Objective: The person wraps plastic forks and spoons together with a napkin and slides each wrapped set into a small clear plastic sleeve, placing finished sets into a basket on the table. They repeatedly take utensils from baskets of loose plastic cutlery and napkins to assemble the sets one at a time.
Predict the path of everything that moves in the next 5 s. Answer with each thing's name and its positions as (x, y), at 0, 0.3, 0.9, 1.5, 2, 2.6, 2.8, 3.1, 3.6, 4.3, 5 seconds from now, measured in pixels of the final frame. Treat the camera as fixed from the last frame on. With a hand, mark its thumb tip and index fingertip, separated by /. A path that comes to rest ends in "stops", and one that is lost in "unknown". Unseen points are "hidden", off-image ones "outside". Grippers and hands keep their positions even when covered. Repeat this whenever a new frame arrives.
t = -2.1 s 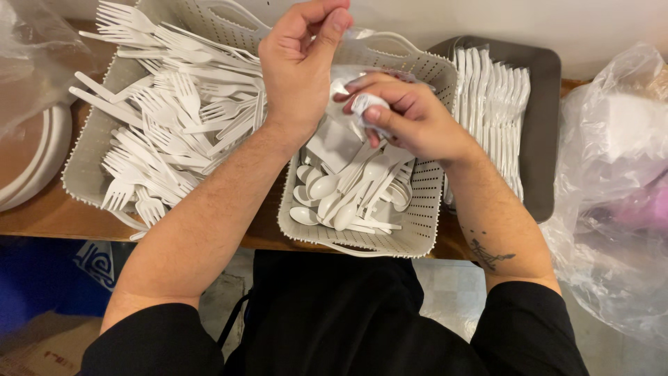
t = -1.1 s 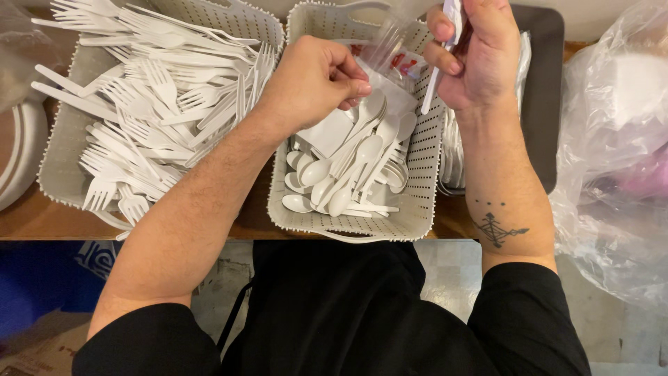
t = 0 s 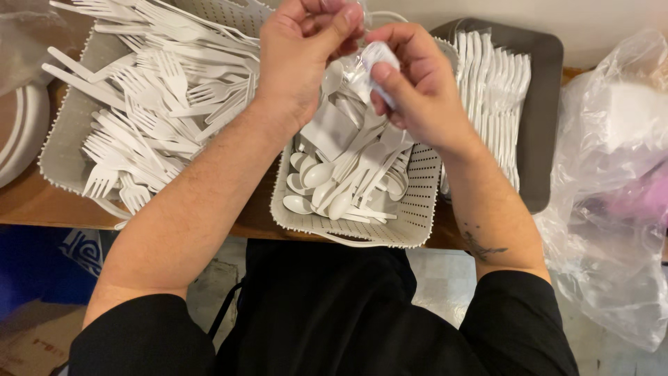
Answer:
napkin-wrapped fork and spoon set: (386, 86) (393, 79) (400, 93) (401, 95) (404, 93) (406, 91) (403, 85) (373, 43) (368, 30) (322, 29) outside
small clear plastic sleeve: (357, 47) (365, 30) (373, 24) (370, 28) (380, 26) (381, 25) (381, 29) (367, 49) (369, 41) (323, 37) (367, 15)
left hand: (351, 9)/(347, 11) (364, 24)/(358, 20) (356, 9)/(365, 22) (354, 12)/(356, 34) (357, 15)/(366, 30) (378, 38)/(378, 30) (381, 49)/(377, 33) (342, 4)/outside (357, 19)/(349, 12) (304, 6)/(321, 4) (365, 46)/(365, 35)
right hand: (382, 64)/(380, 46) (379, 58)/(395, 38) (381, 59)/(409, 34) (381, 67)/(408, 32) (387, 60)/(413, 25) (390, 57)/(418, 29) (378, 67)/(412, 27) (378, 63)/(374, 55) (384, 67)/(371, 73) (342, 79)/(328, 89) (373, 68)/(371, 66)

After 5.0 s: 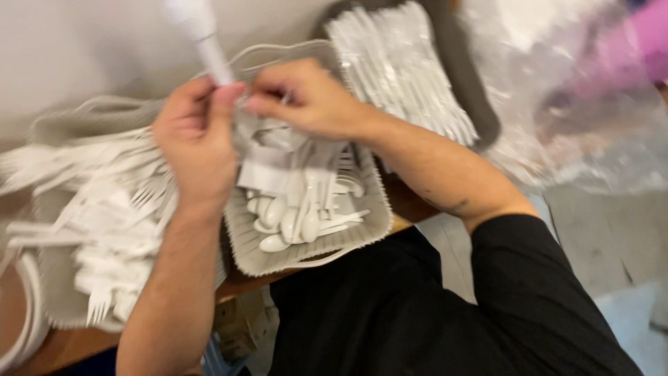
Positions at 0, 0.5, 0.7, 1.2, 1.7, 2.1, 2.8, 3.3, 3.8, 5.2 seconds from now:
napkin-wrapped fork and spoon set: (211, 52) (292, 51) (303, 38) (197, 105) (182, 98) (128, 114) (235, 101) (202, 103) (164, 105) (209, 58)
small clear plastic sleeve: (217, 65) (291, 60) (305, 51) (197, 105) (182, 98) (186, 114) (235, 101) (202, 103) (198, 108) (221, 66)
left hand: (232, 90)/(227, 81) (291, 118)/(298, 109) (297, 133)/(297, 119) (159, 72)/(205, 79) (114, 67)/(164, 83) (64, 68)/(114, 96) (225, 88)/(254, 79) (172, 74)/(216, 108) (117, 67)/(167, 80) (207, 77)/(218, 47)
right hand: (250, 103)/(254, 99) (292, 39)/(278, 55) (304, 31)/(290, 48) (260, 133)/(272, 153) (263, 121)/(276, 141) (290, 75)/(284, 81) (264, 119)/(256, 119) (253, 123)/(262, 127) (260, 127)/(273, 121) (267, 83)/(281, 110)

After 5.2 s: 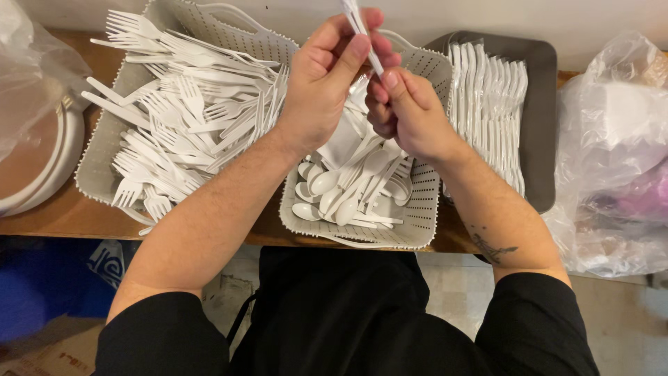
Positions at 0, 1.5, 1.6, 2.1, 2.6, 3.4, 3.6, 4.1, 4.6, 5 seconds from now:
napkin-wrapped fork and spoon set: (357, 25) (345, 20) (335, 19) (317, 22) (322, 21) (332, 22) (338, 24) (337, 27) (360, 77) (362, 71)
small clear plastic sleeve: (362, 38) (351, 29) (342, 26) (330, 30) (331, 28) (337, 29) (343, 31) (343, 34) (360, 77) (365, 69)
left hand: (356, 41)/(372, 20) (382, 60)/(383, 57) (370, 48)/(369, 47) (350, 39)/(354, 37) (358, 48)/(358, 42) (360, 47)/(360, 42) (370, 53)/(366, 49) (371, 52)/(363, 51) (367, 83)/(366, 93) (367, 71)/(374, 51)
right hand: (387, 72)/(383, 101) (393, 73)/(386, 96) (388, 70)/(379, 85) (412, 60)/(395, 57) (391, 73)/(389, 66) (403, 73)/(401, 57) (394, 75)/(396, 61) (385, 79)/(385, 76) (369, 110)/(374, 102) (376, 87)/(380, 78)

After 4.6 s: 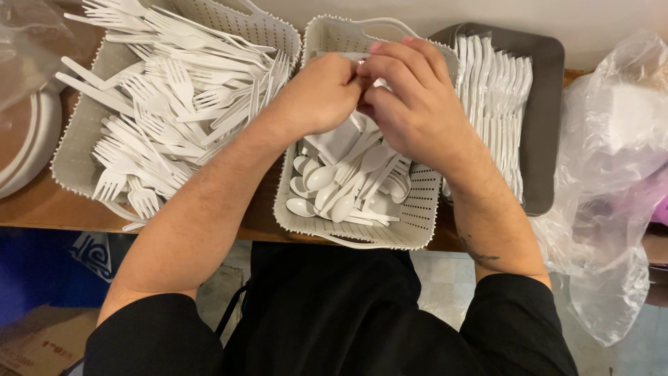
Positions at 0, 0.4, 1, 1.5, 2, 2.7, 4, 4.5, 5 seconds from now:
napkin-wrapped fork and spoon set: (362, 69) (365, 62) (371, 77) (384, 96) (387, 98) (390, 104) (409, 118) (418, 90) (553, 87)
small clear plastic sleeve: (362, 69) (369, 60) (372, 72) (386, 90) (388, 94) (390, 97) (406, 111) (420, 82) (553, 87)
left hand: (370, 74)/(368, 86) (370, 62)/(378, 41) (363, 68)/(382, 25) (386, 61)/(376, 47) (386, 56)/(375, 48) (385, 54)/(380, 49) (367, 53)/(368, 54) (384, 56)/(377, 38) (374, 158)/(388, 129)
right hand: (371, 104)/(377, 97) (379, 80)/(384, 71) (377, 80)/(379, 70) (406, 57)/(408, 52) (401, 56)/(403, 50) (403, 49)/(395, 53) (391, 65)/(388, 69) (443, 58)/(441, 61) (564, 109)/(571, 88)

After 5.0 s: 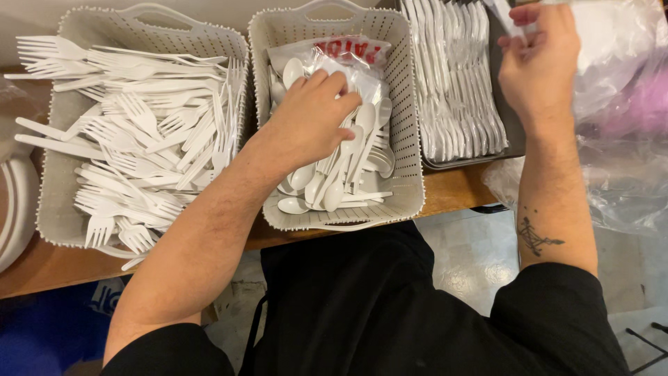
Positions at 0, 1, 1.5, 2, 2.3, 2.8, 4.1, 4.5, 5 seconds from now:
white plastic fork: hidden hidden hidden hidden (306, 52) (294, 51) (354, 66) (344, 54) (348, 60)
white plastic spoon: hidden (340, 116) (333, 107) (374, 52) (362, 64) (340, 87) (328, 115) stops
left hand: (349, 137)/(355, 106) (294, 63)/(297, 50) (208, 60)/(203, 58) (265, 21)/(253, 34) outside/(321, 2) (288, 10)/(292, 7) (327, 32)/(319, 23) (324, 30)/(308, 27) (326, 30)/(313, 27)
right hand: (522, 41)/(523, 17) (365, 92)/(353, 72) (349, 80)/(343, 74) (358, 5)/(359, 4) (341, 34)/(333, 31) (324, 90)/(305, 71) (344, 34)/(331, 39) (336, 52)/(323, 49) (344, 41)/(331, 49)

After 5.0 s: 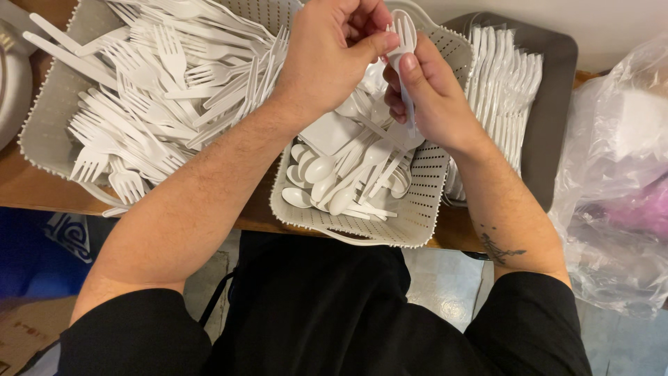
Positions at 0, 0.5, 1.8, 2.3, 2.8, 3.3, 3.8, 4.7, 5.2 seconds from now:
left hand: (394, 38)/(383, 30) (396, 41)/(384, 34) (395, 48)/(380, 46) (392, 37)/(378, 33) (391, 42)/(384, 36) (390, 31)/(384, 34) (402, 55)/(405, 50) (360, 78)/(362, 76) (376, 58)/(374, 57)
right hand: (407, 55)/(390, 57) (398, 62)/(384, 60) (402, 72)/(381, 42) (433, 53)/(384, 61) (423, 55)/(389, 63) (421, 51)/(386, 67) (396, 70)/(388, 83) (449, 24)/(429, 40) (437, 10)/(425, 33)

